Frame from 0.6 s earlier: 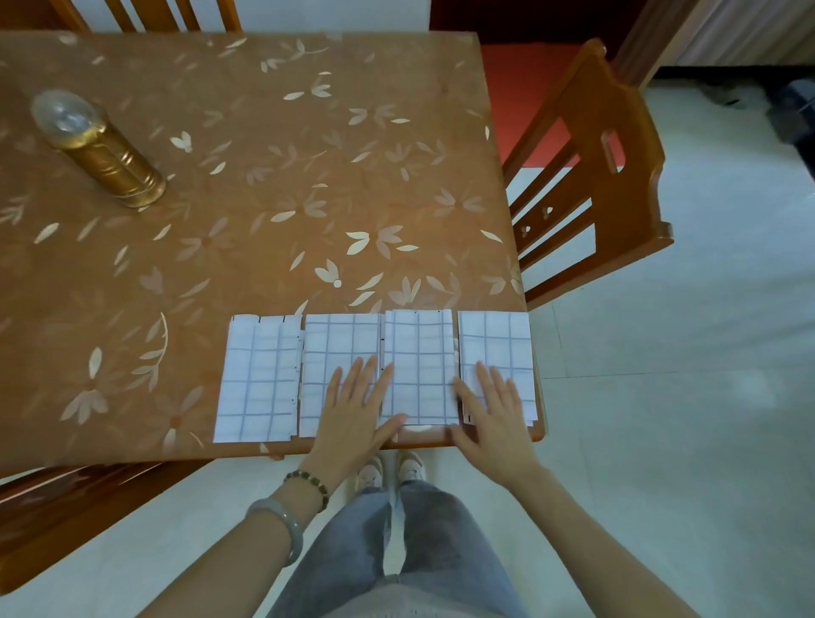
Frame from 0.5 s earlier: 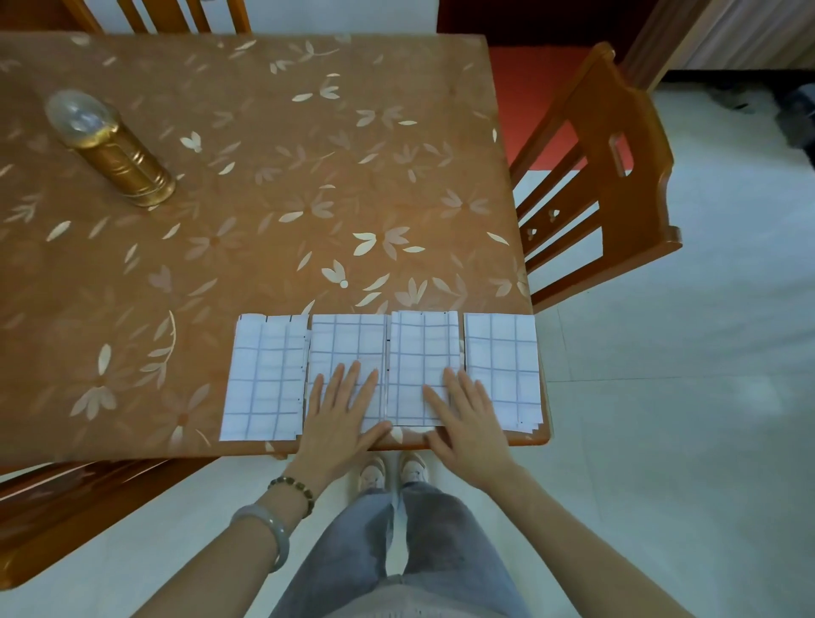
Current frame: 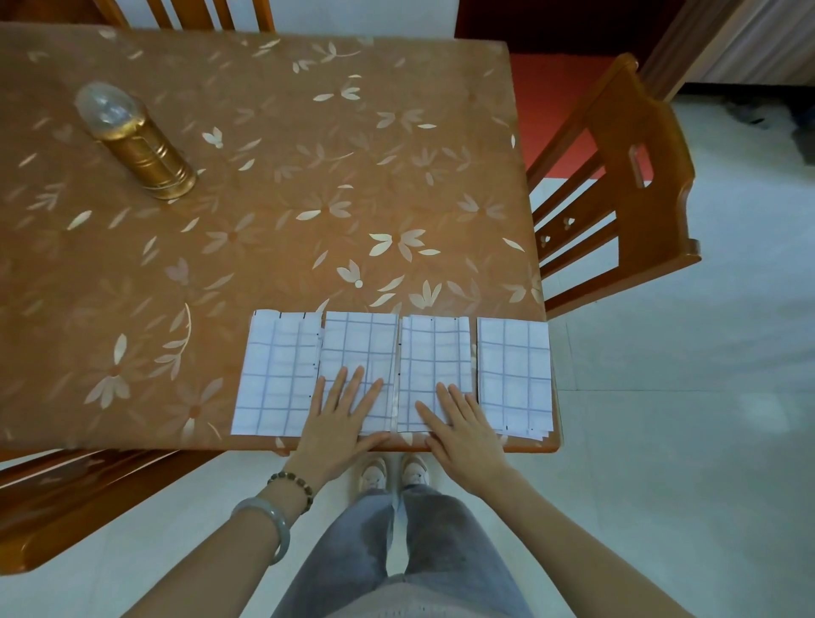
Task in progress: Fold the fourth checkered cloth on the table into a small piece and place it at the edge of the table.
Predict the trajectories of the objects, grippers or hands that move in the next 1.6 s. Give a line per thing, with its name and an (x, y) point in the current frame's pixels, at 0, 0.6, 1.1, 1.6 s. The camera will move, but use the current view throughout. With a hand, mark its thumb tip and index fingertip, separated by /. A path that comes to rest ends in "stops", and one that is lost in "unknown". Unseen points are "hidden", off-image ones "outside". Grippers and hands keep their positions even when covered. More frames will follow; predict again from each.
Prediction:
left hand: (388, 429)/(372, 387) (371, 410)/(356, 367) (347, 424)/(332, 387) (343, 427)/(328, 391)
right hand: (430, 425)/(433, 416) (416, 426)/(415, 399) (380, 430)/(380, 388) (398, 430)/(405, 384)

